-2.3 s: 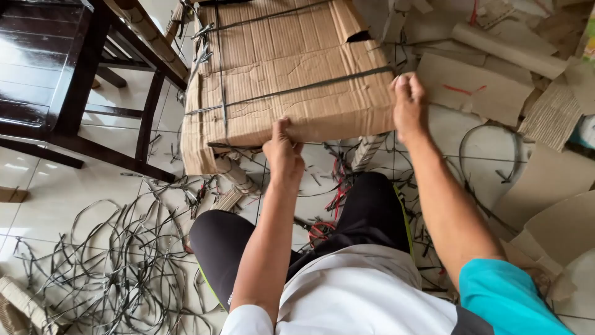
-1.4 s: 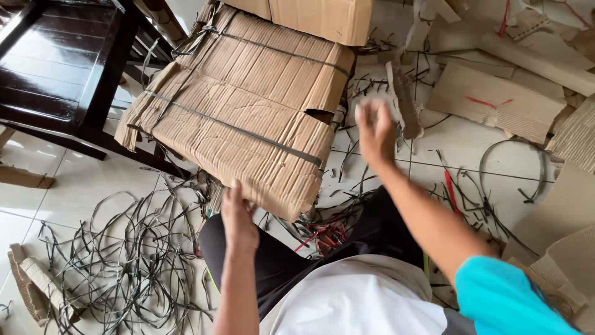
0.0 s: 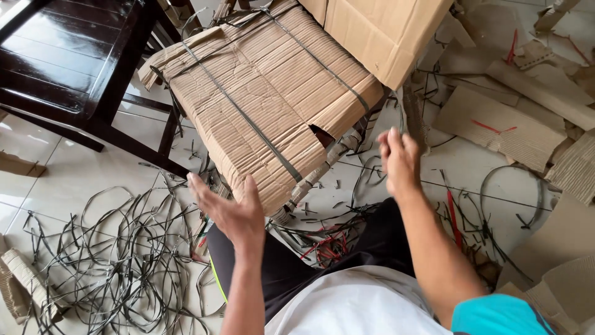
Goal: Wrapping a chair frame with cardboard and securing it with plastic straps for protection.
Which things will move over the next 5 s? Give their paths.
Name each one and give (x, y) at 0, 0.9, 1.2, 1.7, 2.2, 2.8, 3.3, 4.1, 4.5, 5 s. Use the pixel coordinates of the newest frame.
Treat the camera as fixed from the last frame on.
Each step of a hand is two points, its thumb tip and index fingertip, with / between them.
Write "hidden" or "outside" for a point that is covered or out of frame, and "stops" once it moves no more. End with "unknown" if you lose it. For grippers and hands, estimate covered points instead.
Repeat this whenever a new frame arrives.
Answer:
black plastic strap: (361, 175) (315, 150) (290, 130) (268, 121) (258, 118) (273, 103) (276, 94) (278, 88) (297, 68) (283, 76)
left hand: (251, 173)/(192, 173) (298, 186)/(287, 165) (288, 141)/(291, 136) (287, 118)/(290, 124) (296, 91)/(294, 113) (292, 94)/(296, 103) (283, 87)/(290, 100) (289, 86)/(290, 88) (306, 65)/(303, 76) (297, 68)/(297, 85)
right hand: (395, 129)/(380, 139) (317, 132)/(301, 141) (325, 124)/(308, 128) (391, 109)/(400, 104) (388, 56)/(424, 40) (387, 58)/(415, 45) (385, 58)/(417, 47) stops

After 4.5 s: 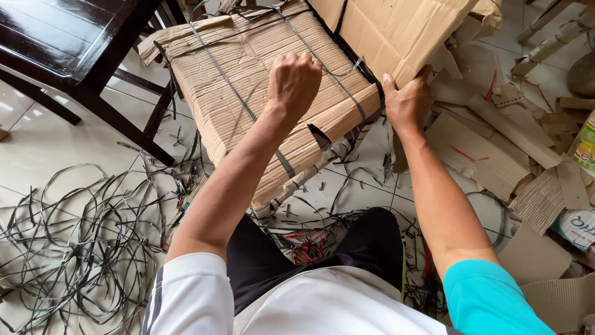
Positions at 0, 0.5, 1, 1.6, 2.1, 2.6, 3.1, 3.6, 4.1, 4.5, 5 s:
cardboard-wrapped chair: (270, 79) (270, 79) (271, 80) (274, 80) (272, 80) (276, 82) (282, 78) (282, 78) (282, 78) (288, 85) (288, 90)
black plastic strap: (302, 67) (287, 72) (290, 71) (291, 71) (289, 73) (296, 100) (284, 102) (289, 131) (280, 126) (297, 128) (296, 119)
left hand: (310, 66)/(306, 76) (302, 68)/(299, 83) (306, 62)/(307, 78) (307, 61)/(310, 78) (302, 63)/(311, 82) (339, 79)/(338, 83) (328, 86)/(327, 53) (316, 151)/(280, 114) (282, 196)/(238, 155) (287, 195)/(238, 150) (279, 194)/(243, 140)
right hand: (387, 75)/(417, 69) (386, 75)/(417, 70) (385, 75)/(417, 69) (385, 76)/(420, 69) (386, 77)/(414, 73) (384, 79)/(412, 73) (337, 96)/(333, 72) (322, 92)/(335, 70) (352, 95)/(350, 81) (393, 66)/(427, 53) (398, 74)/(412, 70)

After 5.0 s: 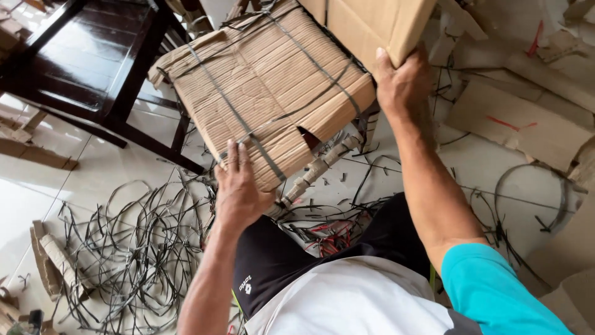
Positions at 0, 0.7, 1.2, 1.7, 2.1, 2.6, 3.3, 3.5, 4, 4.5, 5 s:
cardboard-wrapped chair: (270, 88) (249, 87) (239, 84) (234, 89) (232, 94) (237, 90) (245, 100) stops
black plastic strap: (288, 114) (237, 95) (238, 88) (238, 89) (353, 89) (378, 149) (378, 161) (370, 170) (403, 121) (386, 112) (385, 111)
left hand: (281, 189)/(240, 142) (200, 180)/(191, 119) (203, 178)/(189, 117) (202, 171)/(187, 112) (202, 168)/(186, 113) (202, 169)/(199, 120) (358, 195)/(364, 193) (356, 181)/(360, 181) (329, 168)/(333, 170) (315, 163)/(317, 166) (314, 154)/(314, 152)
right hand: (384, 50)/(400, 42) (319, 128)/(347, 102) (366, 114)/(365, 99) (353, 68)/(351, 43) (358, 86)/(354, 88) (403, 176)/(401, 181) (379, 192)/(378, 193) (376, 176)/(368, 165) (401, 135)/(397, 135) (391, 123)/(389, 128) (386, 123)/(381, 124)

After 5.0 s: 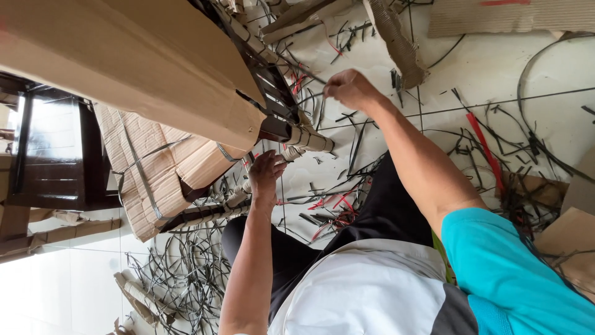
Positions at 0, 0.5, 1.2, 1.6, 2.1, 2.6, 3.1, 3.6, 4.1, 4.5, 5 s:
black plastic strap: (318, 80) (313, 72) (323, 82) (308, 107) (274, 147) (253, 228) (246, 210) (210, 196) (208, 197) (131, 235) (92, 233)
left hand: (272, 154)/(275, 150) (267, 158)/(271, 154) (269, 156)/(269, 152) (272, 147)/(261, 143) (275, 157)/(279, 156) (244, 245)/(249, 241) (157, 236)/(173, 224) (171, 208)/(184, 199) (179, 200)/(186, 198) (92, 251)/(119, 244) (67, 250)/(107, 246)
right hand: (324, 94)/(321, 97) (324, 68)/(324, 79) (335, 81)/(339, 89) (310, 104)/(312, 109) (312, 91)/(309, 87) (246, 222)/(233, 210) (257, 213)/(259, 214) (224, 194)/(223, 189) (211, 203)/(208, 198) (203, 242)/(202, 240) (128, 250)/(104, 238)

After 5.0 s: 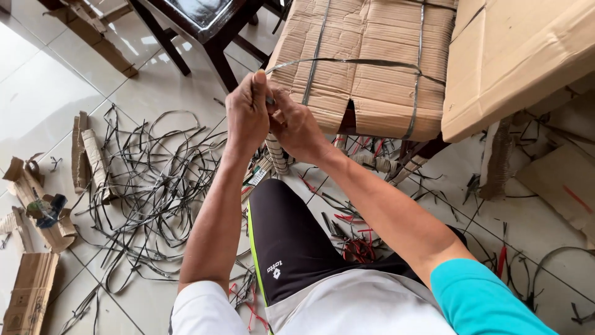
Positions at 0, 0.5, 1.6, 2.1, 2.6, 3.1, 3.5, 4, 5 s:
cardboard-wrapped chair: (361, 54) (361, 54) (440, 120) (448, 119) stops
black plastic strap: (271, 79) (275, 102) (443, 189) (446, 186) (436, 190) (431, 197) (439, 193) (408, 196) (404, 180)
left hand: (262, 73)/(272, 101) (219, 71)/(239, 80) (433, 243)/(434, 223) (427, 227)/(405, 204) (413, 186)/(408, 192) (413, 210)/(421, 209) (424, 206)/(422, 208) (382, 207)/(383, 210) (390, 180)/(390, 194)
right hand: (264, 120)/(261, 91) (280, 92)/(273, 109) (473, 196)/(464, 222) (473, 204)/(471, 226) (444, 182)/(436, 196) (456, 175)/(437, 179) (469, 159)/(449, 166) (441, 170)/(428, 182) (437, 181)/(441, 167)

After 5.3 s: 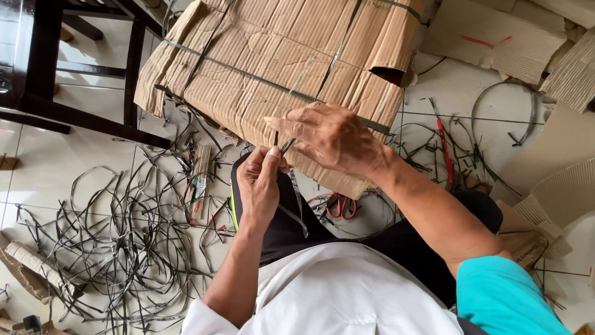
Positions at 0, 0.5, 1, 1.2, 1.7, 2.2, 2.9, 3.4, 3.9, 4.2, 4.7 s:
black plastic strap: (284, 149) (289, 153) (286, 146) (285, 154) (292, 158) (300, 150) (295, 154) (317, 103) (315, 112) (310, 127) (315, 106)
left hand: (277, 146)/(286, 163) (289, 157)/(290, 156) (286, 152)/(293, 158) (289, 159)/(281, 153) (278, 177)/(277, 189) (290, 188)/(295, 197) (260, 151)/(264, 169) (297, 148)/(292, 157) (295, 147)/(292, 156) (301, 144)/(289, 162) (295, 149)/(286, 169)
right hand: (289, 144)/(277, 128) (288, 148)/(297, 147) (315, 148)/(321, 150) (326, 154)/(341, 175) (340, 102)/(349, 116) (327, 67)/(324, 92) (277, 50)/(287, 71) (263, 115)/(274, 139) (294, 137)/(302, 140) (318, 147)/(327, 149) (289, 130)/(291, 155)

